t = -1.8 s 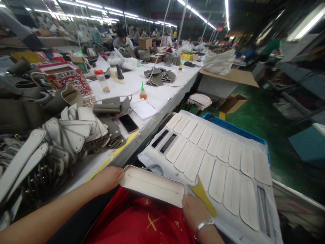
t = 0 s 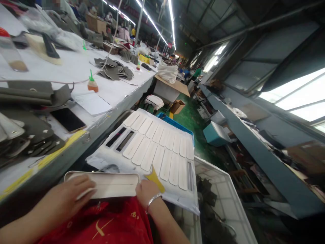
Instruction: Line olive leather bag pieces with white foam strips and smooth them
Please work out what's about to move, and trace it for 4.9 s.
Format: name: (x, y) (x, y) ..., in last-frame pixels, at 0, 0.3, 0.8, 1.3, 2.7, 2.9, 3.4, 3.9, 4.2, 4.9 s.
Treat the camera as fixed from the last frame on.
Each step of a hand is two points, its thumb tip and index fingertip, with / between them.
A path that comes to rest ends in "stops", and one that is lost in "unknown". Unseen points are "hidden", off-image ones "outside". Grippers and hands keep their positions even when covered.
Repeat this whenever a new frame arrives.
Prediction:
olive leather piece with white foam lining: (103, 185) (96, 186) (94, 187) (96, 184) (102, 189) (103, 187) (102, 186) (95, 185) (95, 186) (101, 184)
left hand: (92, 192)/(93, 190) (118, 197)/(127, 191) (119, 201)/(127, 191) (116, 206)/(125, 190) (116, 176)/(117, 182) (111, 181)/(124, 177) (108, 179)/(123, 174) (77, 175)/(100, 170) (77, 175)/(98, 170) (62, 185)/(83, 175)

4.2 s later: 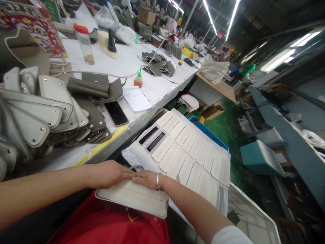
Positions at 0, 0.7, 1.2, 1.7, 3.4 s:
left hand: (120, 178)/(137, 178) (108, 185)/(124, 178) (152, 216)/(150, 218) (152, 213)/(153, 216) (128, 198)/(127, 197)
right hand: (132, 180)/(127, 178) (145, 184)/(141, 182) (167, 227)/(164, 226) (166, 220)/(167, 215) unknown

